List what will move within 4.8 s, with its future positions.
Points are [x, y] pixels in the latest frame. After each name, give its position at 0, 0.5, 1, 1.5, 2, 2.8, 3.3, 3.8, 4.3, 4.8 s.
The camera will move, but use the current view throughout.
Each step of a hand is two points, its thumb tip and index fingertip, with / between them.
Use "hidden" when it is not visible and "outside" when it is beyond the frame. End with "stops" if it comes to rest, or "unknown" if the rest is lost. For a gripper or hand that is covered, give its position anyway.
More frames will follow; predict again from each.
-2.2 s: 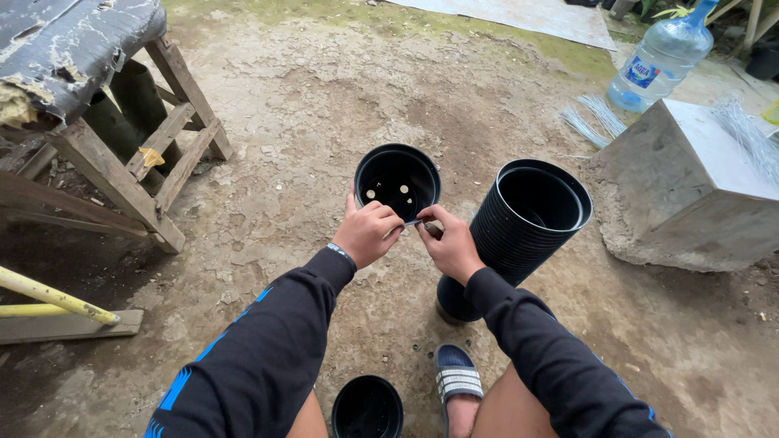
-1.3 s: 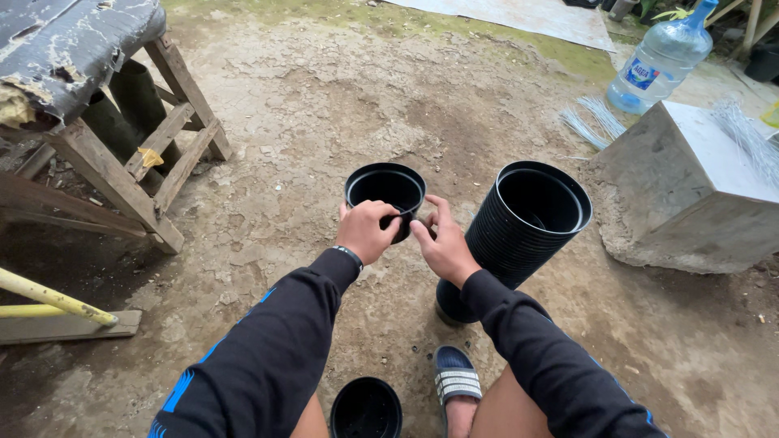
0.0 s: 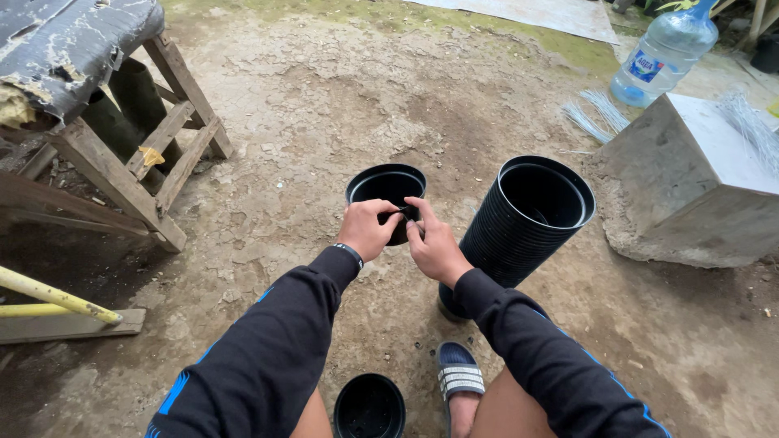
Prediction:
black plastic flower pot: [386, 200] [386, 199] [386, 191] [385, 186] [387, 181] [386, 192] [387, 182] [390, 177] [385, 175] [374, 190]
small metal hand tool: [415, 224] [414, 223] [410, 215] [410, 211] [411, 211] [411, 212] [410, 211] [412, 207] [410, 212] [401, 226]
right hand: [410, 224]/[408, 200] [409, 221]/[409, 202] [409, 220]/[411, 205] [408, 220]/[410, 200] [408, 219]/[410, 200] [408, 217]/[410, 196] [408, 217]/[412, 200] [408, 211]/[414, 199] [405, 214]/[421, 198] [397, 232]/[409, 235]

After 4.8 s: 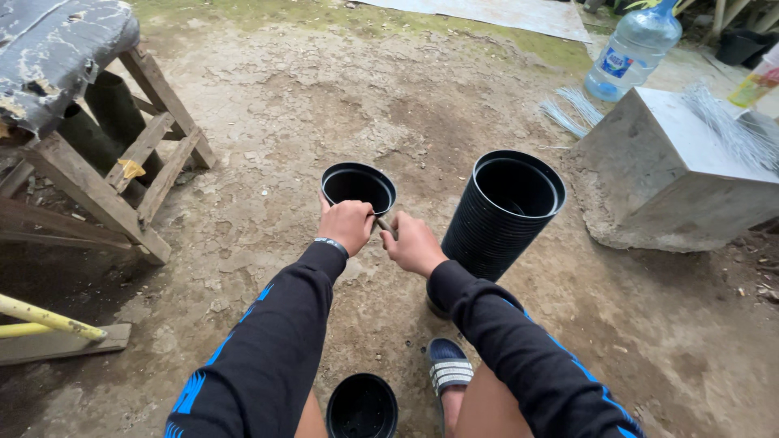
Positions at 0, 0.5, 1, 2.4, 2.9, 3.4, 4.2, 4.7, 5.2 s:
black plastic flower pot: [358, 192] [310, 196] [506, 142] [522, 185] stops
black plastic flower pot: [362, 408] [362, 408] [362, 408] [357, 338] [355, 341] [360, 353] [362, 348] [380, 270] [396, 235]
small metal hand tool: [385, 226] [402, 284] [425, 315] [435, 311] [430, 304] [417, 304] [420, 303] [402, 248] [422, 215]
left hand: [373, 216]/[370, 218] [337, 209]/[334, 213] [505, 209]/[507, 200] [370, 358]/[372, 357] [370, 372]/[368, 376] [371, 385]/[370, 387] [371, 380]/[370, 380] [386, 270]/[391, 255] [395, 222]/[394, 218]
right hand: [381, 232]/[393, 234] [408, 286]/[420, 289] [431, 322]/[450, 326] [441, 317]/[458, 328] [435, 311]/[456, 322] [422, 311]/[443, 320] [424, 307]/[435, 307] [397, 258]/[398, 251] [412, 220]/[417, 204]

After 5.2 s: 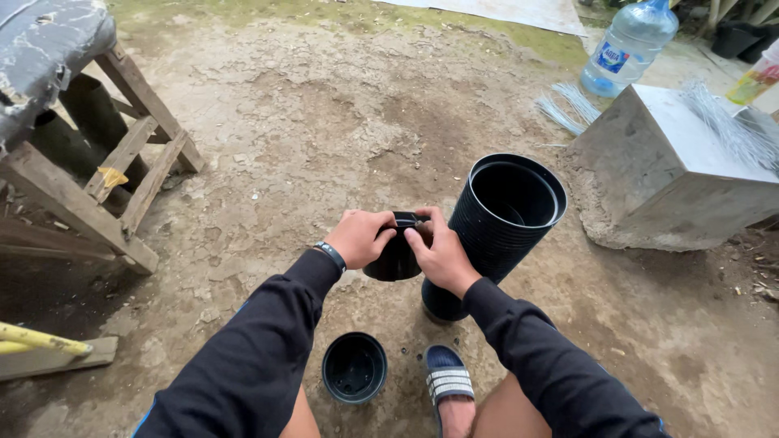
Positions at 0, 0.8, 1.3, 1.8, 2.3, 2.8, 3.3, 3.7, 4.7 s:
black plastic flower pot: [394, 246] [382, 222] [378, 221] [375, 196] [380, 182] [382, 179] [374, 171] [373, 186] [384, 240]
small metal hand tool: [421, 226] [400, 220] [398, 220] [400, 219] [405, 215] [405, 213] [397, 224] [398, 227] [407, 242]
left hand: [394, 233]/[392, 229] [389, 214]/[387, 212] [387, 216]/[384, 215] [389, 219]/[385, 217] [396, 218]/[394, 220] [400, 216]/[397, 217] [383, 224]/[384, 219] [391, 221]/[384, 223] [388, 243]/[386, 238]
right hand: [411, 232]/[417, 215] [400, 230]/[404, 200] [397, 231]/[401, 201] [398, 228]/[402, 207] [401, 221]/[407, 208] [404, 213]/[412, 201] [399, 228]/[391, 232] [399, 230]/[398, 240] [397, 245]/[396, 236]

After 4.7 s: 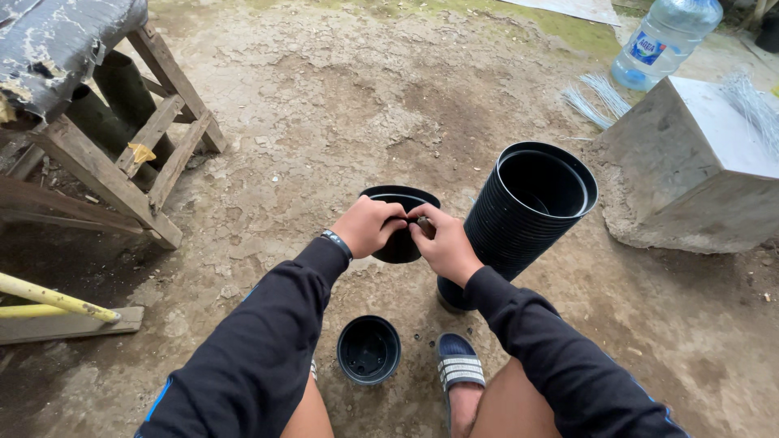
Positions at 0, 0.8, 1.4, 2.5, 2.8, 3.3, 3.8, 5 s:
black plastic flower pot: [399, 221] [396, 235] [382, 223] [390, 209] [384, 211] [387, 215] [394, 220] [386, 190]
small metal hand tool: [422, 224] [429, 240] [438, 225] [427, 224] [425, 219] [415, 216] stops
left hand: [404, 224]/[402, 220] [350, 222]/[359, 212] [361, 224]/[363, 220] [396, 233]/[393, 230] [400, 225]/[397, 222] [403, 213]/[399, 211] [405, 212]/[400, 208] [410, 214]/[404, 214]
right hand: [412, 226]/[412, 217] [417, 247]/[417, 244] [427, 231]/[426, 213] [417, 226]/[419, 221] [419, 222]/[419, 204] [417, 222]/[415, 192] [417, 221]/[414, 191] [416, 216]/[416, 201]

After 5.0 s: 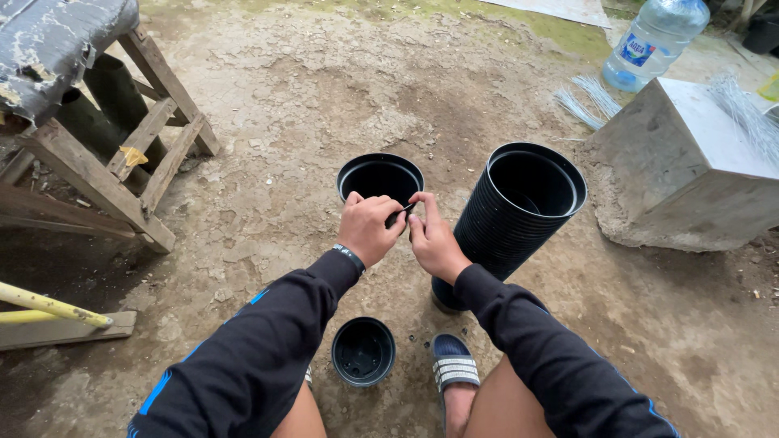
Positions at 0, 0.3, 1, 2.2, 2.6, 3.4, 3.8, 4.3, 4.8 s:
black plastic flower pot: [381, 191] [383, 185] [371, 182] [387, 229] [375, 190] [396, 180] stops
small metal hand tool: [411, 213] [412, 210] [406, 219] [422, 236] [419, 230] [414, 220] stops
left hand: [405, 215]/[399, 215] [407, 214]/[402, 213] [394, 212]/[386, 214] [347, 232]/[354, 224] [381, 227]/[379, 225] [394, 223]/[393, 218] stops
right hand: [411, 217]/[411, 202] [410, 212]/[412, 200] [402, 222]/[409, 225] [416, 240]/[415, 230] [408, 228]/[409, 205] [404, 220]/[408, 217] stops

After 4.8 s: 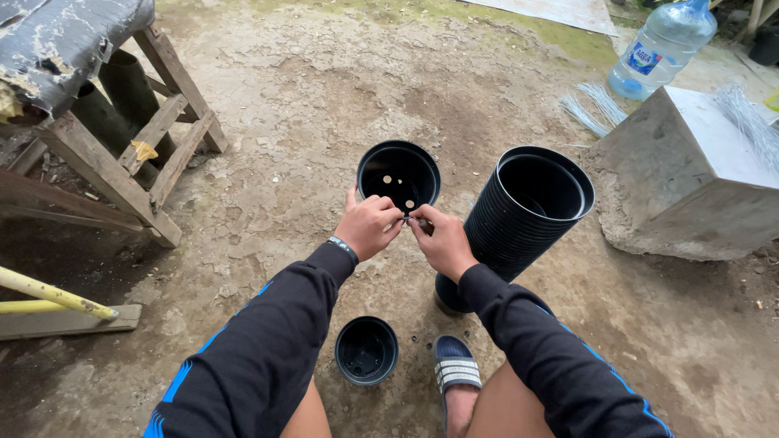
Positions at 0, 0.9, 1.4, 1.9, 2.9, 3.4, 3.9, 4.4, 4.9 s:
black plastic flower pot: [398, 180] [388, 204] [389, 202] [390, 202] [390, 199] [388, 184] [392, 172] [384, 175] [376, 181]
small metal hand tool: [421, 223] [412, 217] [412, 215] [413, 215] [412, 216] [412, 212] [413, 207] [405, 215] [398, 219]
left hand: [400, 223]/[398, 222] [397, 211]/[392, 209] [400, 213]/[396, 211] [401, 213]/[397, 210] [401, 212]/[396, 210] [400, 211]/[397, 213] [405, 207]/[402, 210] [396, 205]/[394, 207] [385, 205]/[381, 210]
right hand: [410, 221]/[412, 217] [414, 222]/[413, 197] [412, 222]/[412, 200] [412, 222]/[415, 200] [413, 219]/[413, 198] [412, 220]/[411, 199] [411, 210]/[414, 198] [402, 216]/[414, 201] [398, 230]/[408, 231]

